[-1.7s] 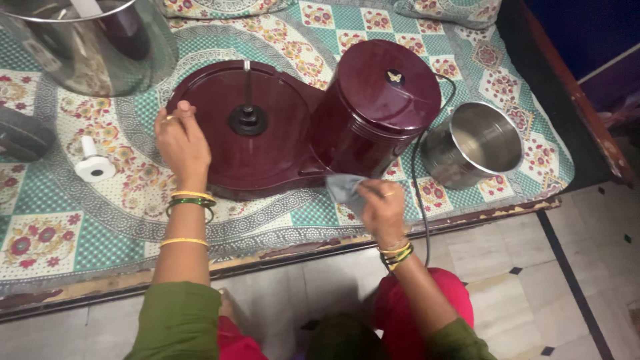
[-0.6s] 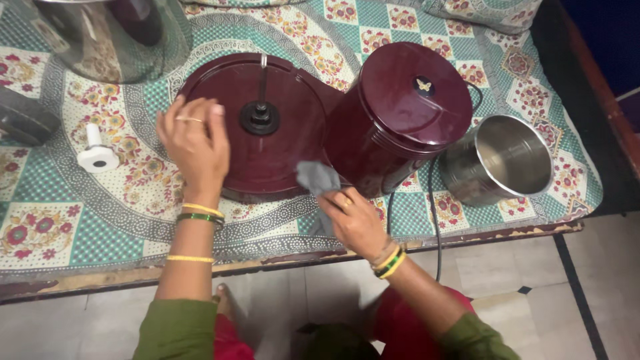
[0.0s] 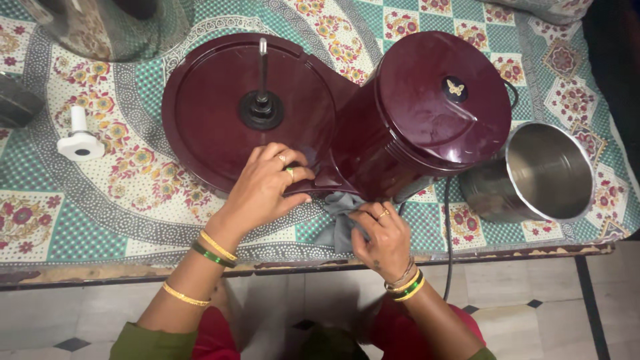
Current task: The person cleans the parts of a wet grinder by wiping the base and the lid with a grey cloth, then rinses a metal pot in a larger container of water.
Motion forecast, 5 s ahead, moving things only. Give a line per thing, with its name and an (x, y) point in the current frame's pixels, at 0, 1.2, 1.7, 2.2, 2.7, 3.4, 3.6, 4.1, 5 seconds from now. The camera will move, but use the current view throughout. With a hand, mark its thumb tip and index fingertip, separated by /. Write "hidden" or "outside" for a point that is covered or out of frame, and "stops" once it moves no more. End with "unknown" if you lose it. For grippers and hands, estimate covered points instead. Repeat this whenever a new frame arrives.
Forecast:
grey cloth: (335, 212) (286, 197) (305, 216) (302, 210) (301, 204) (281, 199) (296, 199) (292, 206) (252, 220)
left hand: (307, 203)/(309, 180) (266, 155)/(256, 153) (309, 186)/(316, 170) (303, 204)/(309, 171) (302, 219)/(304, 174) (275, 210)/(301, 178) (306, 201)/(320, 161) (294, 216)/(310, 189) (228, 214)/(246, 191)
right hand: (357, 227)/(352, 216) (322, 234)/(311, 213) (333, 204)/(332, 175) (331, 208)/(327, 172) stops

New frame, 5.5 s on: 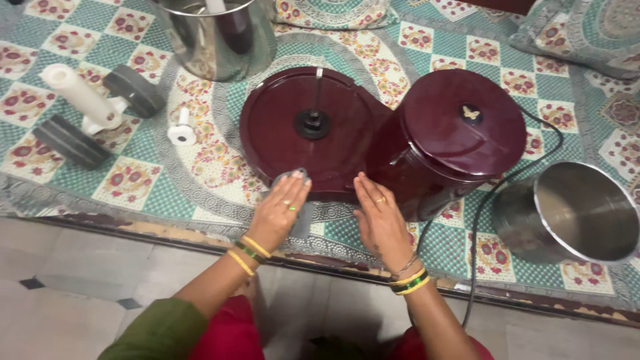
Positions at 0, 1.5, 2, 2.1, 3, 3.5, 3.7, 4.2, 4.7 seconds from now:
grey cloth: (297, 205) (309, 164) (287, 181) (259, 163) (249, 140) (244, 128) (242, 135) (263, 184) (247, 113)
left hand: (292, 204)/(306, 181) (307, 153)/(314, 120) (250, 119)/(260, 115) (240, 112)/(257, 110) (210, 113)/(241, 97) (197, 117)/(222, 96) (197, 117)/(224, 96) (206, 118)/(244, 101) (189, 122)/(221, 100)
right hand: (357, 213)/(356, 178) (309, 206)/(318, 167) (310, 211)/(280, 191) (280, 199)/(259, 176) (300, 209)/(283, 198) (242, 113)/(246, 105) (243, 123)/(247, 114) (293, 203)/(264, 187) (245, 94)/(256, 90)

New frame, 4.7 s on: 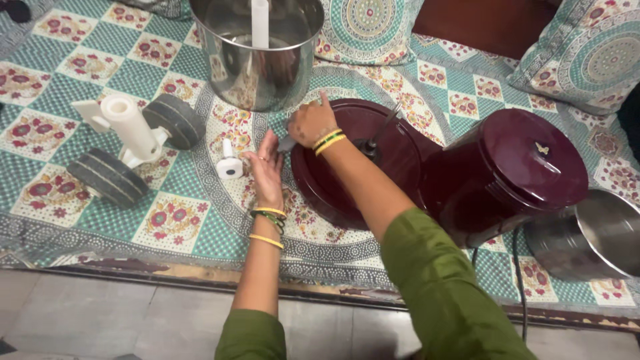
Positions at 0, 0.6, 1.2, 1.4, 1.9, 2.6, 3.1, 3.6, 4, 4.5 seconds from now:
grey cloth: (288, 143) (363, 219) (308, 154) (318, 180) (332, 189) (336, 181) (346, 192) (377, 207) (350, 197) (371, 203)
left hand: (244, 153)/(268, 130) (270, 151)/(293, 134) (267, 149)/(293, 135) (266, 151)/(295, 134) (266, 149)/(297, 135) (274, 140)/(297, 121) (273, 151)/(292, 136) (298, 154)/(304, 135) (302, 159)/(308, 138) (306, 158)/(310, 138)
right hand: (290, 125)/(297, 120) (387, 251)/(365, 215) (289, 151)/(320, 122) (320, 213)/(322, 174) (327, 225)/(330, 183) (330, 216)/(329, 177) (314, 211)/(324, 190) (362, 236)/(371, 209) (310, 186)/(315, 176) (365, 237)/(369, 214)

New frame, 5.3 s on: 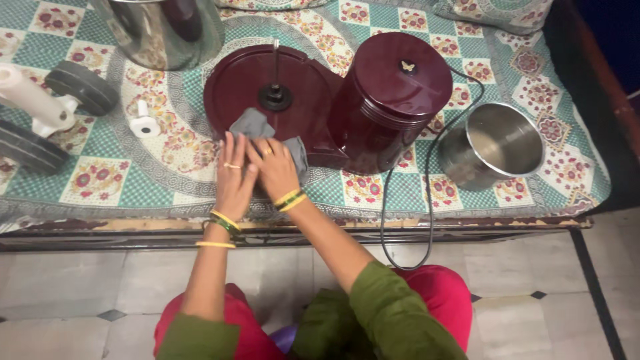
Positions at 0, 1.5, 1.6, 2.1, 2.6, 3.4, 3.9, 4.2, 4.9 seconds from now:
grey cloth: (265, 140) (297, 161) (309, 161) (295, 160) (271, 182) (226, 167) (255, 180) (252, 182) (258, 186)
left hand: (255, 166)/(238, 137) (213, 156)/(223, 141) (209, 155)/(223, 141) (197, 156)/(218, 142) (191, 158)/(216, 144) (225, 162)/(220, 156) (247, 163)/(240, 164) (243, 163)/(239, 166) (245, 165)/(242, 169)
right hand: (252, 162)/(245, 138) (287, 179)/(274, 152) (303, 187)/(291, 157) (294, 186)/(279, 157) (246, 179)/(240, 172) (235, 185)/(217, 157) (263, 137)/(256, 132) stops

